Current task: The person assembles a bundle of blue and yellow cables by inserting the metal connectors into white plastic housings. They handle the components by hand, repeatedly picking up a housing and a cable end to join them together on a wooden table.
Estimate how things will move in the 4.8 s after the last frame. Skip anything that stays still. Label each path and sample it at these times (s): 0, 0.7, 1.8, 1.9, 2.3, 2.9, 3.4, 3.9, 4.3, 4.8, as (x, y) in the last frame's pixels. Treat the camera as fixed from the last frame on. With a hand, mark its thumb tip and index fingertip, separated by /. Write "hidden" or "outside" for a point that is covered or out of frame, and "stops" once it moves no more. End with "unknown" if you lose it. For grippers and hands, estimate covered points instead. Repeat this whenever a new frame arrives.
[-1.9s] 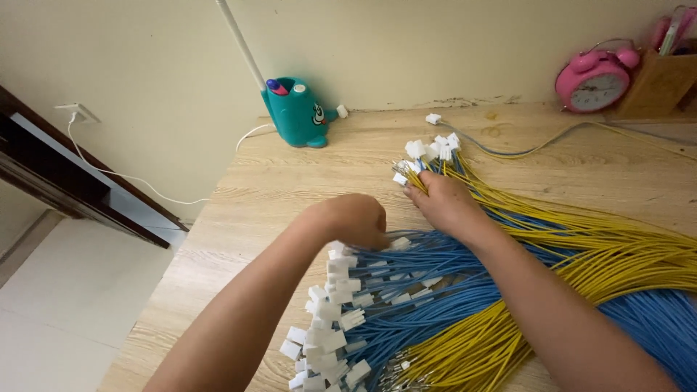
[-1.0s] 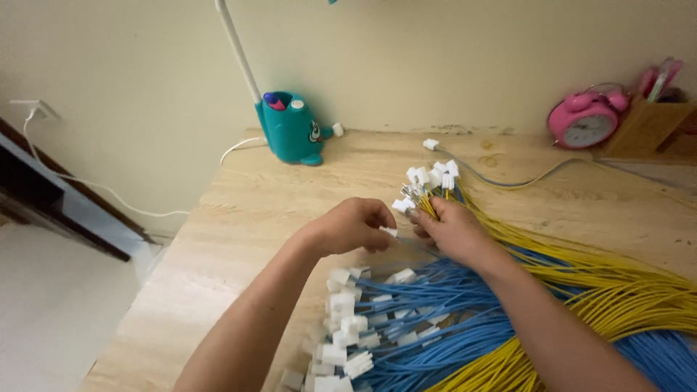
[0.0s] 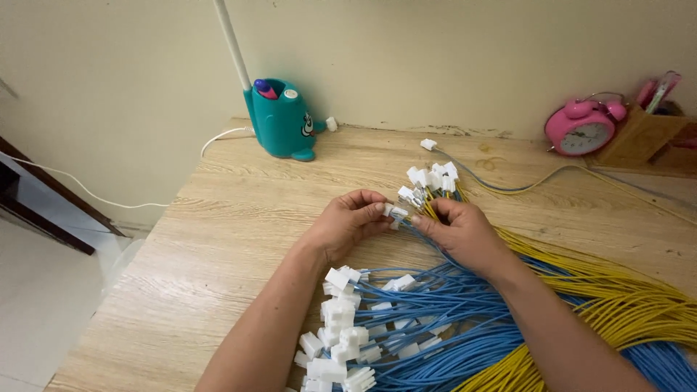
bunch of yellow cables with metal terminals: (429, 208) (436, 208) (431, 211) (431, 212) (429, 213) (426, 214) (425, 216) (415, 221) (419, 215) (425, 215)
white housing on a blue cable: (390, 210) (392, 210) (392, 210) (394, 211) (400, 213) (401, 213) (404, 217) (390, 228) (391, 221) (391, 221)
left hand: (385, 207)/(385, 201) (387, 213)/(391, 200) (392, 215)/(395, 196) (394, 215)/(397, 197) (402, 218)/(405, 201) (397, 206)/(403, 201) (402, 212)/(403, 209) (395, 206)/(397, 196) (394, 279)/(396, 268) (390, 231)/(393, 229)
right hand: (410, 215)/(416, 220) (419, 215)/(426, 221) (420, 223)/(432, 226) (418, 225)/(433, 230) (415, 221)/(433, 231) (419, 219)/(427, 223) (417, 224)/(427, 226) (410, 228)/(412, 236) (413, 223)/(423, 235) (411, 219)/(421, 236)

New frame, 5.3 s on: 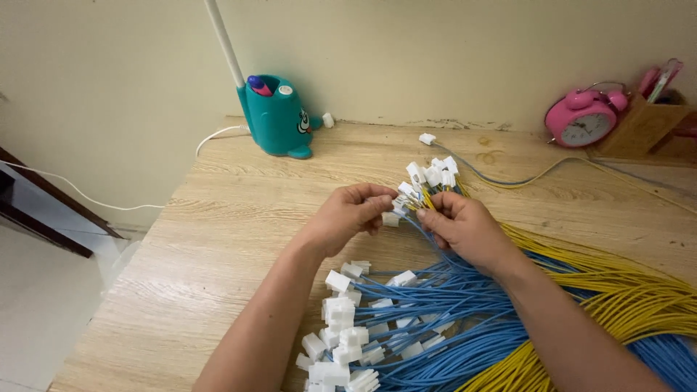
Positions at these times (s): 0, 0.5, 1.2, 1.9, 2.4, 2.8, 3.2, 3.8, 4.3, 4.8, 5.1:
white housing on a blue cable: (400, 209) (401, 213) (387, 203) (392, 204) (394, 205) (402, 213) (404, 212) (394, 219) (394, 219) (394, 219) hidden
white housing on a blue cable: hidden hidden hidden hidden hidden hidden hidden hidden (405, 279) (384, 208) (399, 213)
left hand: (390, 200)/(392, 195) (396, 207)/(397, 204) (385, 205)/(396, 193) (384, 199)/(398, 195) (387, 202)/(396, 196) (396, 209)/(405, 202) (399, 207)/(406, 200) (404, 258)/(406, 241) (408, 271)/(405, 267) (379, 201)/(384, 197) (408, 211)/(403, 204)

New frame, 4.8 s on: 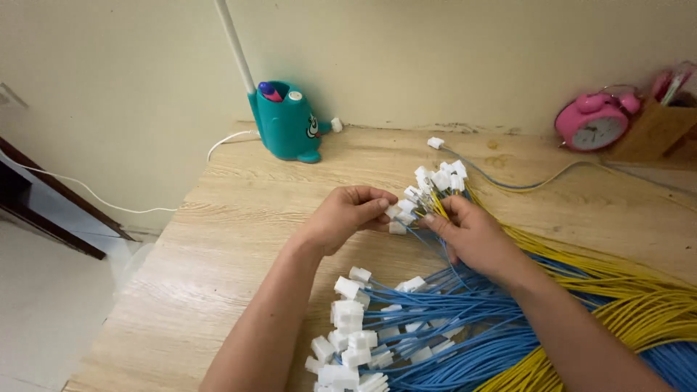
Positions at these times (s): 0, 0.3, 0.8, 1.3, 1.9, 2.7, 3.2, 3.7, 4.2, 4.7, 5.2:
bunch of yellow cables with metal terminals: (438, 206) (436, 210) (442, 203) (448, 207) (447, 203) (450, 208) (447, 212) (445, 212) (452, 200) (438, 209) (433, 209)
white housing on a blue cable: (393, 211) (408, 216) (411, 219) (411, 220) (400, 202) (405, 202) (416, 213) stops
left hand: (388, 204)/(393, 201) (416, 215)/(412, 208) (411, 207)/(412, 208) (412, 205)/(412, 208) (394, 202)/(402, 189) (398, 203)/(403, 188) (407, 210)/(414, 199) (410, 210)/(415, 199) (405, 207)/(405, 196) (421, 255)/(420, 244) (420, 281)/(421, 272)
right hand: (429, 218)/(431, 220) (426, 222)/(434, 235) (428, 211)/(434, 220) (425, 216)/(430, 212) (428, 208)/(433, 219) (431, 220)/(447, 233) (433, 223)/(445, 234) (433, 218)/(441, 230) (438, 202)/(448, 217) (424, 219)/(441, 236) (430, 216)/(435, 218)

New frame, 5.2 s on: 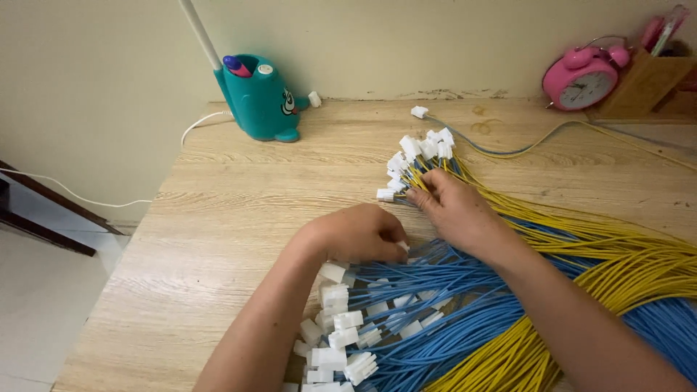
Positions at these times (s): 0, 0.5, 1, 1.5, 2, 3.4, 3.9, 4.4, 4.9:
bunch of yellow cables with metal terminals: (417, 181) (420, 182) (432, 185) (432, 186) (433, 179) (439, 182) (435, 183) (431, 187) (420, 192)
white housing on a blue cable: (402, 247) (391, 203) (396, 205) (392, 208) (393, 210) (394, 202) stops
left hand: (406, 255)/(408, 246) (393, 206)/(401, 198) (396, 197)/(401, 194) (395, 192)/(397, 188) (396, 199)/(396, 196) (387, 203)/(393, 193) (387, 201)/(391, 192) (386, 201)/(392, 193) (393, 199)/(399, 193)
right hand: (414, 187)/(420, 190) (414, 193)/(423, 208) (418, 193)/(427, 208) (414, 196)/(416, 202) (417, 183)/(426, 204) (428, 194)/(432, 197) (423, 197)/(436, 198) (419, 201)/(428, 206) (411, 205)/(417, 207)

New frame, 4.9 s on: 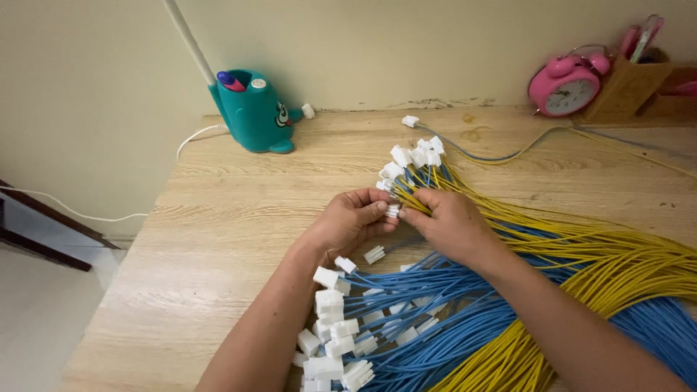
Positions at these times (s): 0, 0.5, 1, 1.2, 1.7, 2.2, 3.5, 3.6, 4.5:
bunch of yellow cables with metal terminals: (413, 200) (418, 193) (418, 192) (413, 185) (411, 192) (410, 190) (423, 194) stops
white housing on a blue cable: (392, 210) (389, 203) (379, 204) (379, 204) hidden hidden hidden hidden hidden
white housing on a blue cable: (375, 254) (375, 254) (374, 242) (369, 232) (379, 199) (375, 200) (385, 204) stops
left hand: (387, 207)/(393, 201) (382, 200)/(388, 193) (390, 262)/(379, 237) (377, 245)/(375, 226) (395, 202)/(398, 200) (395, 202)/(397, 203) (380, 191)/(386, 195) (380, 191)/(387, 195) (380, 197)/(388, 197)
right hand: (405, 213)/(410, 215) (413, 196)/(420, 214) (409, 204)/(409, 206) (409, 196)/(413, 199) (414, 207)/(417, 213) (413, 204)/(418, 213) (415, 208)/(417, 210) (414, 209)/(418, 211) (409, 211)/(415, 212)

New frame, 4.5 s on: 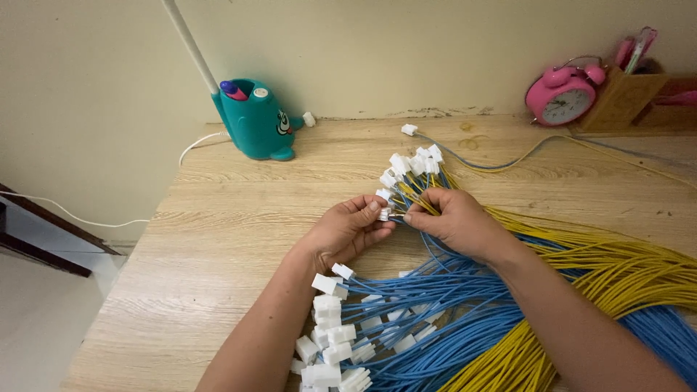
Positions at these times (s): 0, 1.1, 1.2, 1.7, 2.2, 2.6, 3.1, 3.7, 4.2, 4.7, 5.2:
bunch of yellow cables with metal terminals: (420, 201) (405, 195) (408, 203) (412, 200) (407, 202) (406, 202) (403, 203) (419, 202) (409, 198) stops
white housing on a blue cable: (384, 215) (390, 211) (391, 212) (392, 208) (380, 212) (376, 198) (375, 200) hidden hidden hidden hidden
left hand: (377, 204)/(385, 204) (386, 209)/(390, 203) (388, 210)/(391, 204) (386, 206)/(388, 201) (385, 204)/(384, 192) (387, 203)/(385, 200) (387, 200)/(384, 200) (375, 192)/(385, 196) (374, 230)/(373, 226) (405, 272)/(414, 272) (410, 290)/(429, 267)
right hand: (406, 218)/(412, 219) (403, 214)/(410, 215) (402, 215)/(409, 214) (407, 207)/(412, 211) (403, 212)/(405, 225) (401, 205)/(401, 223) (400, 213)/(402, 219) (400, 210)/(405, 210) (402, 206)/(412, 223) (408, 198)/(415, 214) (405, 199)/(410, 216)

